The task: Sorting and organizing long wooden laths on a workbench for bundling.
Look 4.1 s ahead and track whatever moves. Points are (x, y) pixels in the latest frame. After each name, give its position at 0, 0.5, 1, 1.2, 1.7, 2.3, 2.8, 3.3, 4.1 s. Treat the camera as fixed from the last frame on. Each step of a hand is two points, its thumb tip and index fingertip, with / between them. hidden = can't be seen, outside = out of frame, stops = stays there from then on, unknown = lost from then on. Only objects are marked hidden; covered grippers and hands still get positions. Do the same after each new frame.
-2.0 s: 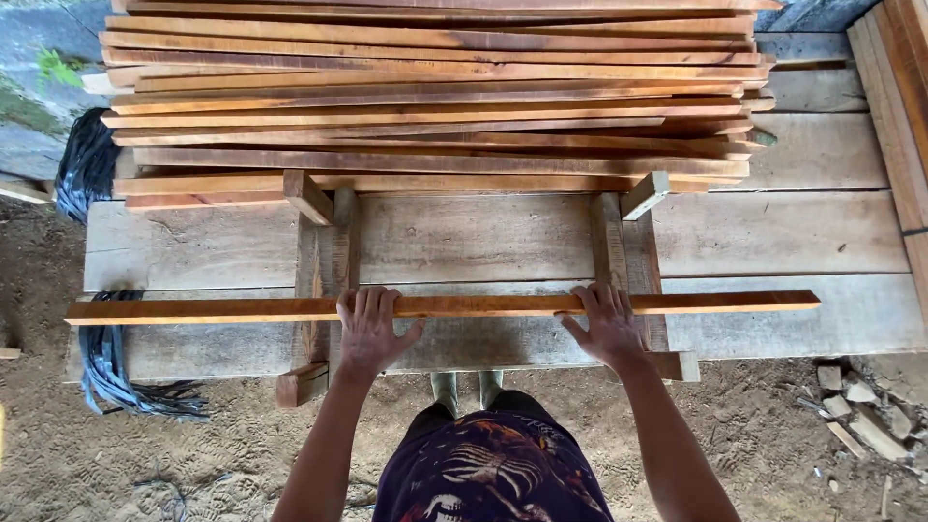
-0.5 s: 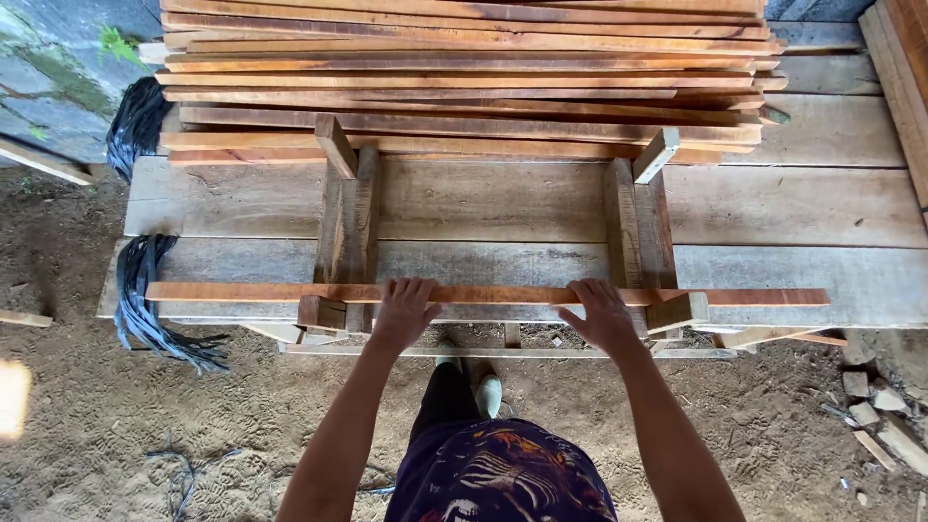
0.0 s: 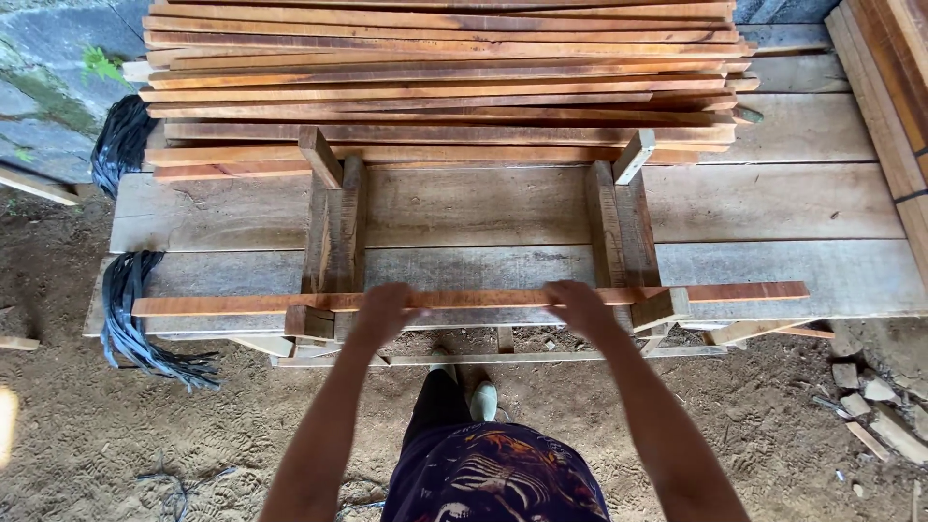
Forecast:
brown wooden lath: (452, 133) (452, 133) (452, 133) (452, 133) (452, 133) (449, 128) (461, 131) (482, 115) (468, 176)
left hand: (423, 315)/(409, 301) (396, 295)/(384, 301) (392, 276)/(384, 287) (392, 249)/(383, 256) (384, 140)/(381, 135) (396, 145)/(394, 126) (391, 147)/(387, 120) (389, 116)/(379, 116) (389, 193)/(373, 159)
right hand: (548, 311)/(545, 290) (566, 293)/(579, 298) (568, 285)/(574, 283) (575, 247)/(582, 245) (563, 141)/(565, 139) (540, 146)/(543, 118) (542, 141)/(547, 122) (572, 102)/(579, 93) (572, 167)/(573, 160)

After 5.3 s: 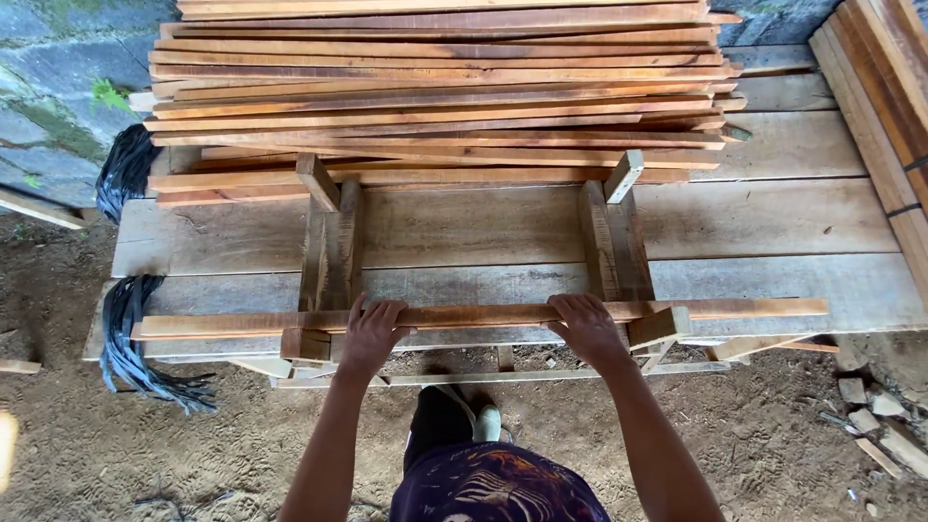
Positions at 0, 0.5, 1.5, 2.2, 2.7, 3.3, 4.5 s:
left hand: (410, 332)/(403, 308) (371, 334)/(371, 308) (385, 326)/(365, 298) (368, 327)/(367, 310) (416, 326)/(414, 317) (368, 328)/(370, 316) (411, 320)/(407, 310)
right hand: (548, 325)/(549, 302) (580, 325)/(578, 302) (573, 314)/(577, 290) (592, 324)/(590, 306) (530, 321)/(531, 314) (600, 323)/(602, 313) (552, 321)/(560, 309)

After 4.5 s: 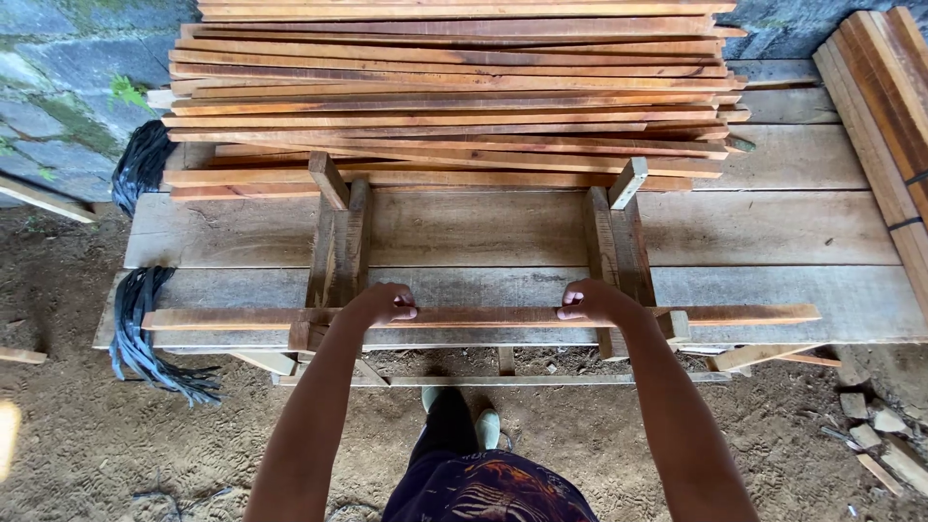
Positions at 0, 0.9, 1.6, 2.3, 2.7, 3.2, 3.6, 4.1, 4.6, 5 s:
brown wooden lath: (483, 316) (478, 269) stops
orange wooden lath with knot: (454, 81) (454, 81) (454, 81) (452, 67) (454, 56) (464, 82) (467, 129) (486, 198) (484, 230) (476, 240)
left hand: (416, 316)/(412, 307) (406, 217)/(406, 210) (384, 94)/(386, 87) (392, 71)/(392, 71) (388, 63)/(386, 60) (382, 96)/(389, 68) (387, 137)/(389, 122) (412, 216)/(407, 192) (413, 246)/(410, 226) (418, 243)/(411, 247)
right hand: (557, 320)/(564, 309) (559, 209)/(563, 210) (565, 103)/(567, 90) (558, 79)/(561, 65) (565, 71)/(579, 65) (582, 97)/(590, 63) (587, 139)/(597, 128) (592, 205)/(609, 194) (582, 242)/(583, 223) (565, 237)/(569, 235)

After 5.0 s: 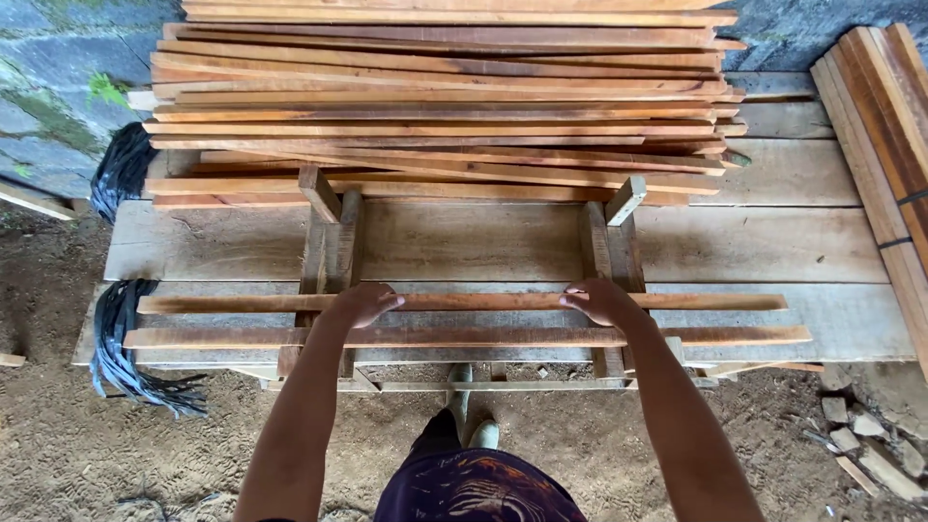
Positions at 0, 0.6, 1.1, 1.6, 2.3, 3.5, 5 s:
orange wooden lath with knot: (464, 302) (460, 318) (464, 318) (467, 303) (460, 322) (466, 318) (457, 314)
left hand: (401, 303)/(394, 303) (421, 325)/(395, 332) (398, 322)/(376, 329) (395, 304)/(391, 301) (406, 326)/(384, 329) (397, 315)/(372, 314) (386, 165)/(384, 152)
right hand: (562, 302)/(566, 295) (533, 321)/(552, 327) (565, 321)/(567, 317) (559, 304)/(560, 299) (541, 325)/(553, 326) (553, 315)/(581, 314) (530, 177)/(535, 158)

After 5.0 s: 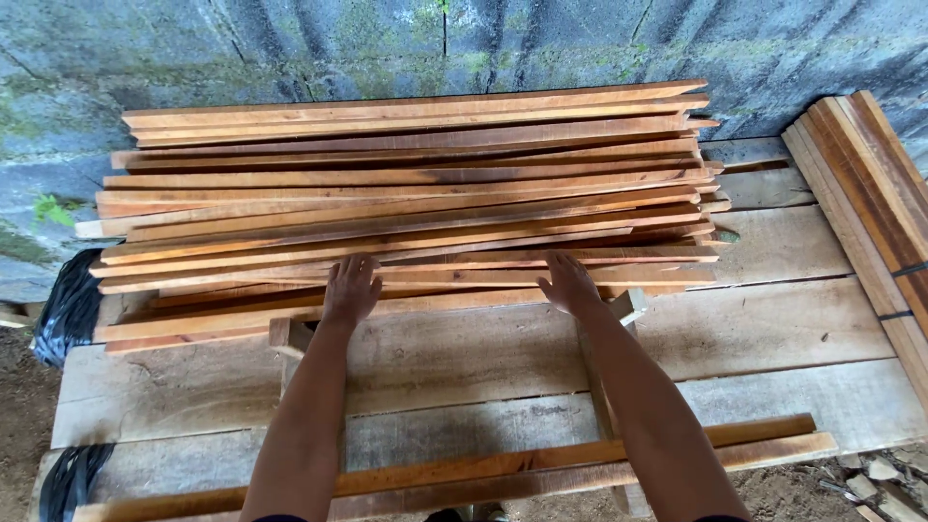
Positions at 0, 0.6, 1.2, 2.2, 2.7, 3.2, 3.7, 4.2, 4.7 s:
tan wooden lath with grey side: (406, 223) (411, 214) (414, 227) (458, 319) (467, 353) (484, 353) (466, 369) (470, 432) (481, 470)
left hand: (378, 280)/(375, 267) (377, 241)/(365, 218) (374, 246)/(365, 222) (364, 324)/(355, 302) (417, 362)/(389, 339) (417, 361)/(393, 336) (410, 371)/(392, 347) (399, 433)/(391, 409) (406, 456)/(400, 440)
right hand: (540, 281)/(542, 257) (517, 223)/(520, 199) (537, 232)/(540, 207) (574, 313)/(577, 297) (567, 343)/(586, 308) (565, 347)/(586, 316) (566, 360)/(587, 331) (566, 423)/(576, 397) (572, 453)/(573, 429)

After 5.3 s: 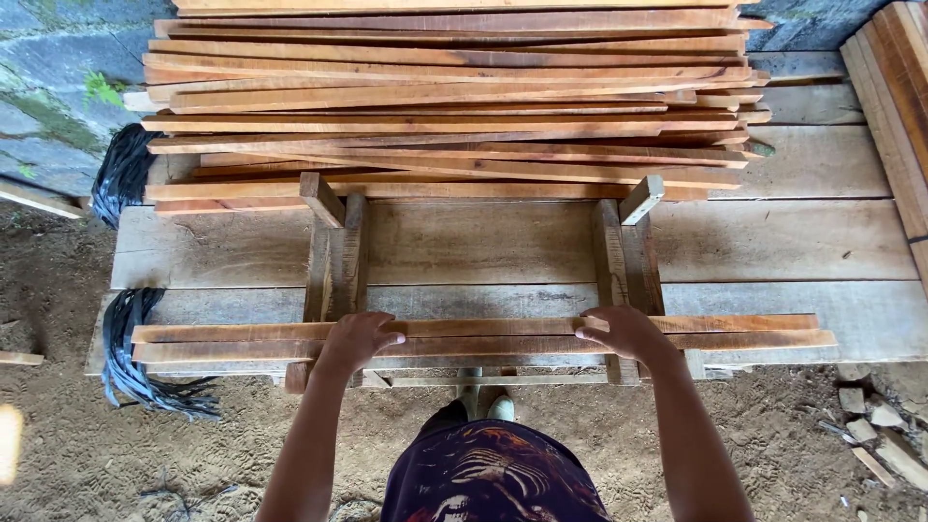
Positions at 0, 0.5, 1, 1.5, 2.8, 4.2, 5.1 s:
left hand: (398, 339)/(393, 323) (404, 324)/(391, 299) (398, 336)/(386, 322) (404, 327)/(379, 310) (388, 356)/(384, 323) stops
right hand: (581, 331)/(586, 317) (579, 320)/(585, 300) (579, 335)/(592, 317) (570, 329)/(589, 303) (603, 356)/(598, 315) stops

